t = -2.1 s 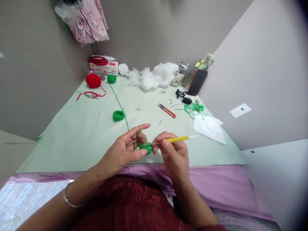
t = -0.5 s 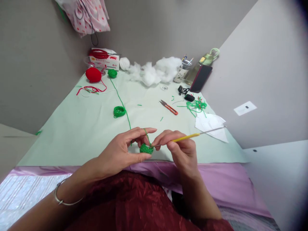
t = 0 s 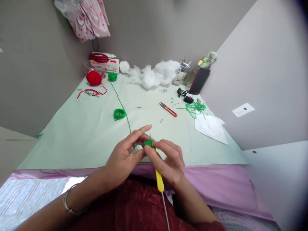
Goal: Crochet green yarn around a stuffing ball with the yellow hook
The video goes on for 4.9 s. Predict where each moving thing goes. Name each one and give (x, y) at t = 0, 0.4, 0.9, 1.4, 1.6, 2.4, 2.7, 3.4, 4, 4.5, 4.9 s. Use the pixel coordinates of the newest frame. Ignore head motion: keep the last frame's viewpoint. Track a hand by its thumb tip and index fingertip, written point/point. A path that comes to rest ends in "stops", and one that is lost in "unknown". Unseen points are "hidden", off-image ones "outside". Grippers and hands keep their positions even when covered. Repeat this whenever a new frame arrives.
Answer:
yellow-handled crochet hook: (159, 176) (186, 163) (170, 137) (185, 154) (185, 143) (178, 140) (179, 137) (163, 172) (160, 178) (166, 180) (163, 177)
green crocheted ball: (148, 144) (149, 149) (148, 149) (149, 146) (145, 146) (150, 151) (147, 151) (146, 144) (148, 140) (148, 141) (151, 145)
left hand: (152, 147)/(152, 127) (152, 151)/(154, 129) (152, 151)/(152, 127) (147, 145)/(153, 129) (145, 145)/(153, 132) (154, 158)/(157, 133) (152, 156)/(158, 134) (148, 147)/(152, 126) (149, 143)/(148, 123) (150, 142)/(147, 123) (154, 148)/(152, 128)
right hand: (152, 151)/(142, 151) (163, 150)/(157, 148) (163, 138)/(157, 142) (165, 146)/(159, 142) (172, 142)/(166, 141) (165, 142)/(160, 143) (168, 140)/(161, 142) (152, 153)/(147, 151) (152, 152)/(144, 152) (153, 156)/(145, 155) (155, 153)/(149, 150)

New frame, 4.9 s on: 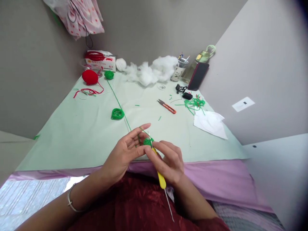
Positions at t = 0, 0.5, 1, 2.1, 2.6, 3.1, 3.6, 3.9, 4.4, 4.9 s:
yellow-handled crochet hook: (160, 175) (185, 152) (159, 172) (180, 152) (182, 139) (161, 175) (185, 165) (189, 157) (184, 176) (168, 176)
green crocheted ball: (148, 142) (142, 143) (150, 144) (149, 148) (145, 146) (147, 143) (146, 148) (145, 148) (142, 147) (149, 149)
left hand: (151, 146)/(149, 125) (146, 147)/(149, 125) (152, 149)/(152, 127) (153, 154)/(154, 131) (150, 151)/(151, 128) (150, 146)/(147, 124) (152, 150)/(151, 128) (151, 152)/(149, 126) (147, 149)/(144, 124) (152, 153)/(154, 132)
right hand: (152, 151)/(145, 148) (164, 148)/(158, 146) (152, 152)/(144, 147) (159, 147)/(153, 145) (168, 140)/(160, 142) (152, 152)/(143, 148) (162, 154)/(158, 149) (167, 151)/(163, 149) (161, 161)/(158, 155) (154, 156)/(151, 150)

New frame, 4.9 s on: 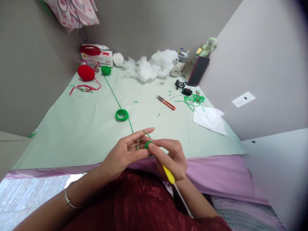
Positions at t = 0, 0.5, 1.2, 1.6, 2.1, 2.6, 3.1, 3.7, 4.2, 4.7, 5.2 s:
yellow-handled crochet hook: (167, 172) (184, 139) (178, 134) (183, 148) (168, 181) (191, 166) (181, 159) (188, 147) (182, 145) (182, 149) (186, 140)
left hand: (151, 149)/(154, 128) (145, 146)/(154, 132) (155, 155)/(154, 125) (154, 152)/(152, 125) (152, 147)/(154, 127) (151, 149)/(154, 126) (151, 147)/(151, 124) (147, 146)/(152, 126) (148, 148)/(153, 126) (147, 151)/(151, 120) (147, 151)/(152, 125)
right hand: (153, 153)/(149, 147) (172, 141)/(167, 141) (168, 137)/(161, 141) (163, 148)/(154, 148) (156, 157)/(149, 159) (167, 153)/(164, 151) (161, 146)/(156, 142) (168, 144)/(161, 142) (163, 144)/(159, 142) (163, 145)/(159, 143) (174, 143)/(166, 144)

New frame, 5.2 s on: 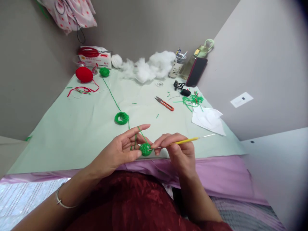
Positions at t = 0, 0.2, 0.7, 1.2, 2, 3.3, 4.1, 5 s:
yellow-handled crochet hook: (184, 142) (190, 158) (180, 173) (191, 164) (188, 148) (171, 143) (173, 137) (166, 142)
green crocheted ball: (145, 150) (145, 147) (147, 152) (142, 149) (142, 147) (143, 147) (144, 144) (140, 139)
left hand: (144, 153)/(149, 127) (145, 150)/(147, 123) (148, 153)/(151, 128) (145, 151)/(147, 124) (141, 142)/(151, 130) (147, 152)/(140, 116) (147, 147)/(144, 118) (143, 138)/(144, 121)
right hand: (172, 145)/(163, 147) (164, 154)/(155, 151) (158, 158)/(150, 152) (166, 156)/(161, 153) (170, 143)/(164, 143) (156, 144)/(151, 143) (162, 138)/(158, 138) (150, 143)/(146, 142)

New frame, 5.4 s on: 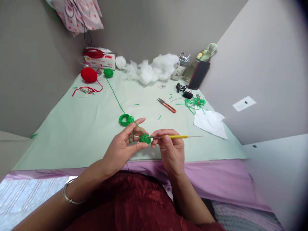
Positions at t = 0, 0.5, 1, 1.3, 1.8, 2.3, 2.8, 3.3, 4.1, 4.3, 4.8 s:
yellow-handled crochet hook: (176, 137) (182, 145) (166, 180) (161, 177) (187, 163) (182, 143) (181, 145) (185, 146) (186, 156) (163, 180) (174, 174)
green crocheted ball: (145, 140) (144, 140) (144, 141) (148, 143) (147, 146) (149, 146) (149, 147) (148, 145) (146, 143) stops
left hand: (149, 144)/(145, 121) (149, 143)/(144, 121) (147, 140)/(141, 119) (148, 139)/(145, 123) (150, 147)/(150, 124) (149, 147)/(149, 127) (149, 145)/(147, 122) (149, 144)/(149, 126) (149, 144)/(139, 117) stops
right hand: (164, 135)/(159, 135) (163, 142)/(156, 145) (149, 156)/(143, 151) (151, 152)/(143, 151) (162, 151)/(158, 149) (168, 142)/(160, 142) (164, 144)/(158, 143) (169, 142)/(161, 141) (164, 149)/(155, 146) (150, 154)/(143, 150) (154, 156)/(150, 148)

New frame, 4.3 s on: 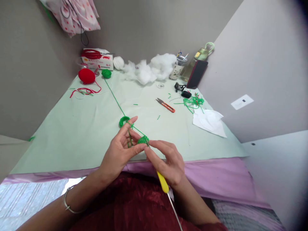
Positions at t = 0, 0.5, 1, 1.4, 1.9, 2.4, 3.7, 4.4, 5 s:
yellow-handled crochet hook: (162, 180) (173, 174) (182, 163) (190, 154) (191, 144) (188, 147) (187, 141) (183, 144) (179, 145)
green crocheted ball: (143, 142) (143, 142) (146, 149) (142, 145) (145, 146) (145, 146) (145, 146) (148, 148) (148, 148)
left hand: (146, 144)/(136, 118) (147, 143)/(138, 118) (147, 145)/(149, 126) (146, 144)/(144, 121) (146, 142)/(149, 135) (145, 143)/(147, 138) (147, 141)/(150, 139) (147, 146)/(147, 122) (149, 148)/(146, 121)
right hand: (149, 154)/(142, 151) (153, 156)/(149, 149) (161, 151)/(156, 149) (171, 147)/(165, 147) (174, 141)/(169, 140) (169, 142)/(163, 142) (170, 139)/(164, 140) (168, 143)/(161, 142) (165, 143)/(158, 142)

